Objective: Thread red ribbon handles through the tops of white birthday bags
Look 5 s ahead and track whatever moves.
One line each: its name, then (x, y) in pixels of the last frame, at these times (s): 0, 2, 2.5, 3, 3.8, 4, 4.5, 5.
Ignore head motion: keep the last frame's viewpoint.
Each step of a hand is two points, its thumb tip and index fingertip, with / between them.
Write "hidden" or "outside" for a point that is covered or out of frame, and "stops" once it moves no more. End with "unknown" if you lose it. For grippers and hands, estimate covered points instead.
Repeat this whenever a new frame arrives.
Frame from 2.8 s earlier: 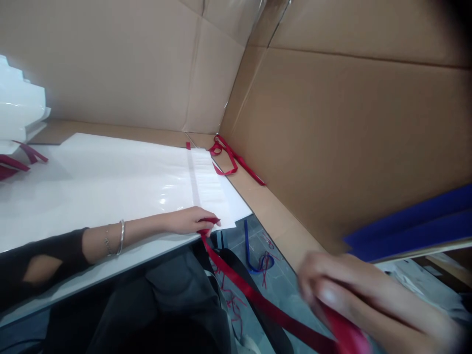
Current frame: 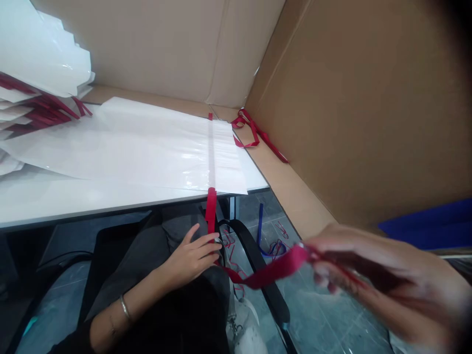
red satin ribbon: (240, 278) hidden (175, 172) (189, 185) (203, 197) (213, 191) (209, 192) (208, 186)
thin metal threading rod: hidden (269, 175) (265, 162) (272, 189) (270, 183) (270, 181) (273, 174) (278, 196)

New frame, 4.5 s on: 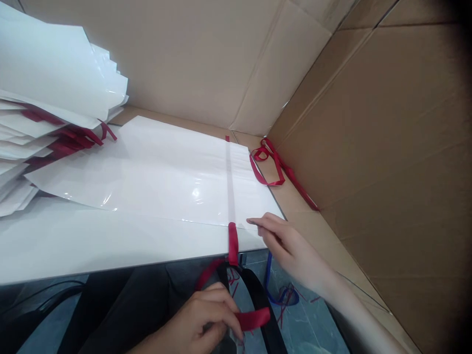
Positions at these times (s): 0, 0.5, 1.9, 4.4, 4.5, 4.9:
red satin ribbon: (230, 258) (236, 270) (234, 268) hidden hidden (287, 262)
thin metal threading rod: (328, 267) outside outside hidden hidden hidden
left hand: (228, 316)/(244, 341) (227, 333)/(263, 322) (233, 332)/(256, 315) (343, 247)/(339, 242) (338, 240)/(338, 238) (318, 238)/(315, 240)
right hand: (260, 230)/(245, 224) (275, 300)/(284, 317) (253, 310)/(261, 319) unknown

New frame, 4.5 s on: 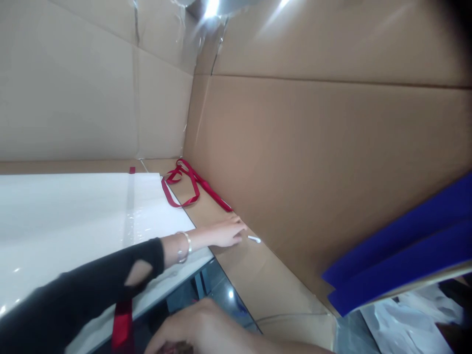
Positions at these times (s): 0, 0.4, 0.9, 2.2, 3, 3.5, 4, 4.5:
red satin ribbon: hidden (118, 339) (93, 337) (100, 323) (100, 345) (104, 330) (115, 337) (121, 348)
thin metal threading rod: hidden hidden (150, 334) (147, 328) outside outside outside outside
left hand: (242, 238)/(243, 235) (158, 279)/(167, 278) (117, 277)/(122, 284) (128, 299)/(141, 258) (126, 306)/(145, 254) (109, 311)/(127, 283) (110, 335)/(101, 349) (123, 321)/(125, 326)

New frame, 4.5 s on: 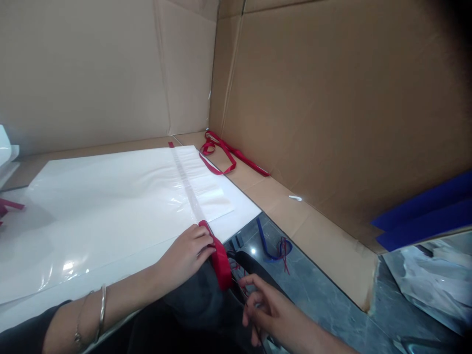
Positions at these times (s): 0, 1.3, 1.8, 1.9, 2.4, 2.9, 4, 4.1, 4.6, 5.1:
white birthday gift bag: (107, 211) (107, 211) (107, 211) (107, 211) (149, 190) (156, 187) (153, 186) (151, 186) (137, 169) (138, 184)
red satin ribbon: (220, 261) (207, 230) (163, 148) (170, 154) (173, 153) (171, 154) (166, 146) (166, 149) (164, 140) (164, 145)
thin metal threading rod: (240, 283) hidden hidden hidden hidden hidden hidden hidden (172, 119) (183, 54)
right hand: (240, 307)/(238, 293) (212, 222)/(208, 217) (173, 155)/(173, 156) (163, 150)/(166, 152) (164, 150)/(166, 154) (165, 144)/(165, 147) (166, 147)/(166, 150) (166, 147)/(166, 150) (162, 70)/(163, 73) outside

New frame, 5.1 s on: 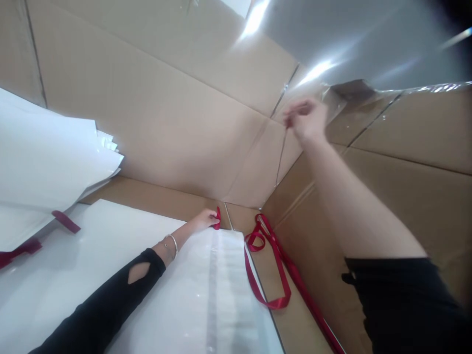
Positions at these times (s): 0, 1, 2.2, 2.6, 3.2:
white birthday gift bag: (170, 300) (140, 341) (133, 338) (131, 353) outside
red satin ribbon: (218, 218) outside outside outside outside
thin metal threading rod: (281, 157) (243, 234) stops
left hand: (223, 223)/(218, 225) (219, 218)/(220, 212) stops
right hand: (292, 117)/(288, 111) outside unknown

